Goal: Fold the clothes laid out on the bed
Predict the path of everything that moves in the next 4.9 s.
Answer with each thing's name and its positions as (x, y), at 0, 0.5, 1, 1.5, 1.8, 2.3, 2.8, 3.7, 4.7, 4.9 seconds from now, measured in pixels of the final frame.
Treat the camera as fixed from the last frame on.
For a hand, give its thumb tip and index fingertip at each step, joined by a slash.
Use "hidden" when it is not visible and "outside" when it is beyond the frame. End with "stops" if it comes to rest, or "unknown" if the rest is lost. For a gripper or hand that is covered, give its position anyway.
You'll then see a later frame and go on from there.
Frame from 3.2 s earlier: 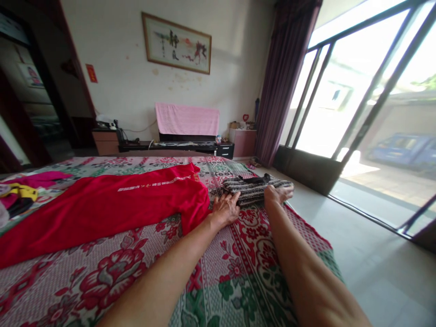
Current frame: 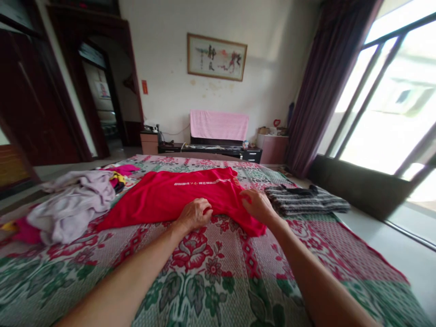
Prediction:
crumpled pale lilac garment: (74, 203) (74, 203) (74, 201) (60, 199) (45, 200) (43, 204) (33, 205) (38, 208) stops
left hand: (210, 210)/(211, 212) (174, 198)/(175, 196) (128, 191)/(131, 189) (93, 197)/(104, 195) (81, 198)/(92, 197) (81, 202)/(92, 192) (70, 203)/(83, 198) (128, 193)/(134, 190) (121, 203)/(115, 207) (123, 199)/(119, 202)
right hand: (244, 201)/(238, 199) (234, 209)/(230, 208) (234, 208)/(231, 207) (233, 208)/(231, 208) (234, 208)/(231, 208) (149, 221)/(144, 214) (88, 230)/(94, 221) (131, 212)/(131, 209) (131, 224)/(129, 226) (133, 218)/(135, 223)

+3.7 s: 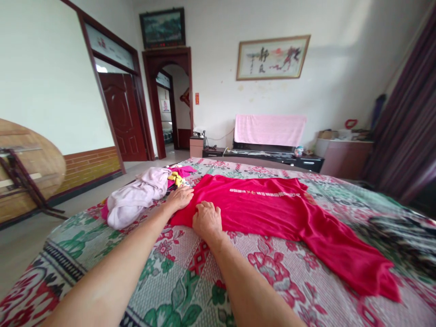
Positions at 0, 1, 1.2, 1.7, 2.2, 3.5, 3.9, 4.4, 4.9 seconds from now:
red T-shirt with printed lettering: (252, 205) (252, 205) (251, 205) (252, 206) (247, 206) (241, 204) (233, 205) stops
left hand: (191, 193)/(194, 190) (186, 201)/(181, 204) (188, 198)/(185, 200) unknown
right hand: (197, 213)/(196, 209) (199, 226)/(197, 227) (201, 220)/(200, 225) (199, 218)/(199, 221) (193, 224)/(192, 224) (314, 241)/(301, 238) (331, 216)/(326, 219) (350, 223)/(345, 225) (319, 206)/(321, 212)

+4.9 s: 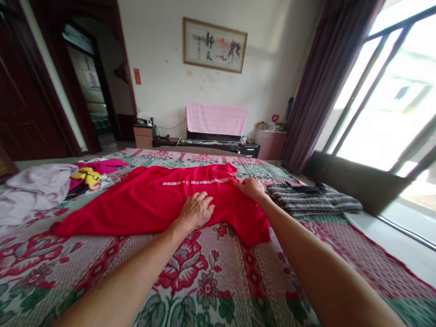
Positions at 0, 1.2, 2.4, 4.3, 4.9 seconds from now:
left hand: (213, 205)/(214, 200) (213, 205)/(213, 201) (213, 205)/(213, 200) (232, 217)/(233, 221) (215, 202)/(218, 202)
right hand: (239, 183)/(242, 188) (230, 190)/(226, 187) (259, 182)/(256, 178) (262, 230)/(258, 223) (256, 188)/(255, 186)

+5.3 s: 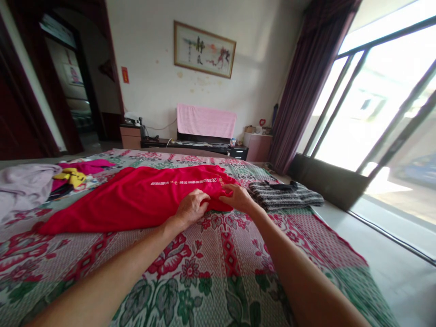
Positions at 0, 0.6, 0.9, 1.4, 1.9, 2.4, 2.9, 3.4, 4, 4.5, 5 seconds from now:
left hand: (206, 202)/(210, 201) (205, 206)/(205, 202) (206, 206)/(206, 205) (205, 207)/(205, 206) (205, 206)/(206, 206) (205, 207)/(206, 205) (204, 207)/(206, 198) (209, 207)/(210, 203) (205, 206)/(210, 204) (213, 212)/(220, 213) (214, 226)/(219, 232)
right hand: (224, 197)/(222, 192) (227, 192)/(221, 191) (218, 203)/(214, 204) (223, 199)/(217, 200) (224, 191)/(221, 190) (214, 200)/(215, 203) (218, 203)/(214, 193) (215, 205)/(207, 199) (236, 193)/(235, 193) (254, 200)/(247, 202) (248, 202)/(256, 208)

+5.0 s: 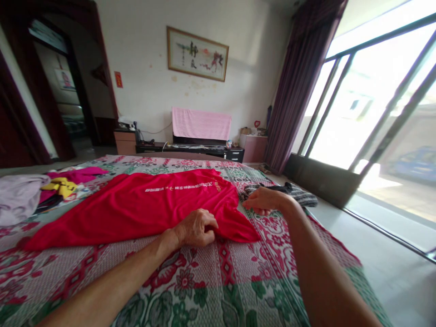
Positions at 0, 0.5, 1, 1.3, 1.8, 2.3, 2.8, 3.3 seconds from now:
red T-shirt with printed lettering: (149, 204) (151, 204) (152, 204) (152, 204) (160, 203) stops
left hand: (209, 232)/(215, 238) (205, 216)/(208, 215) (206, 222)/(207, 218) (206, 222)/(209, 215) (206, 223)/(208, 215) (119, 225)/(124, 220) (64, 219)/(55, 225) (57, 240)/(59, 238)
right hand: (243, 206)/(251, 212) (235, 206)/(239, 206) (246, 208)/(247, 203) (242, 201)/(240, 200) (239, 199)/(237, 198) (218, 220)/(221, 223) (200, 218)/(211, 224) (229, 243)/(225, 229)

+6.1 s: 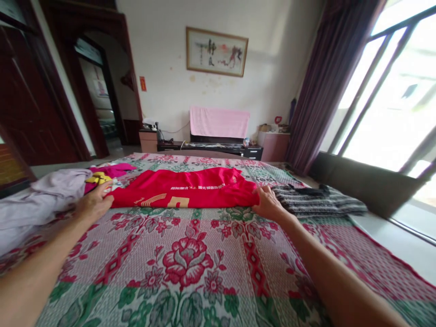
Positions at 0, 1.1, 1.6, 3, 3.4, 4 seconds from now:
red T-shirt with printed lettering: (187, 189) (190, 194) (184, 202) (181, 200) stops
left hand: (111, 194)/(110, 184) (107, 206)/(109, 210) (110, 201)/(112, 204) (216, 208)/(220, 205) (226, 211)/(227, 210) (225, 212)/(226, 211)
right hand: (255, 205)/(253, 194) (257, 209)/(260, 215) (262, 202)/(261, 208) unknown

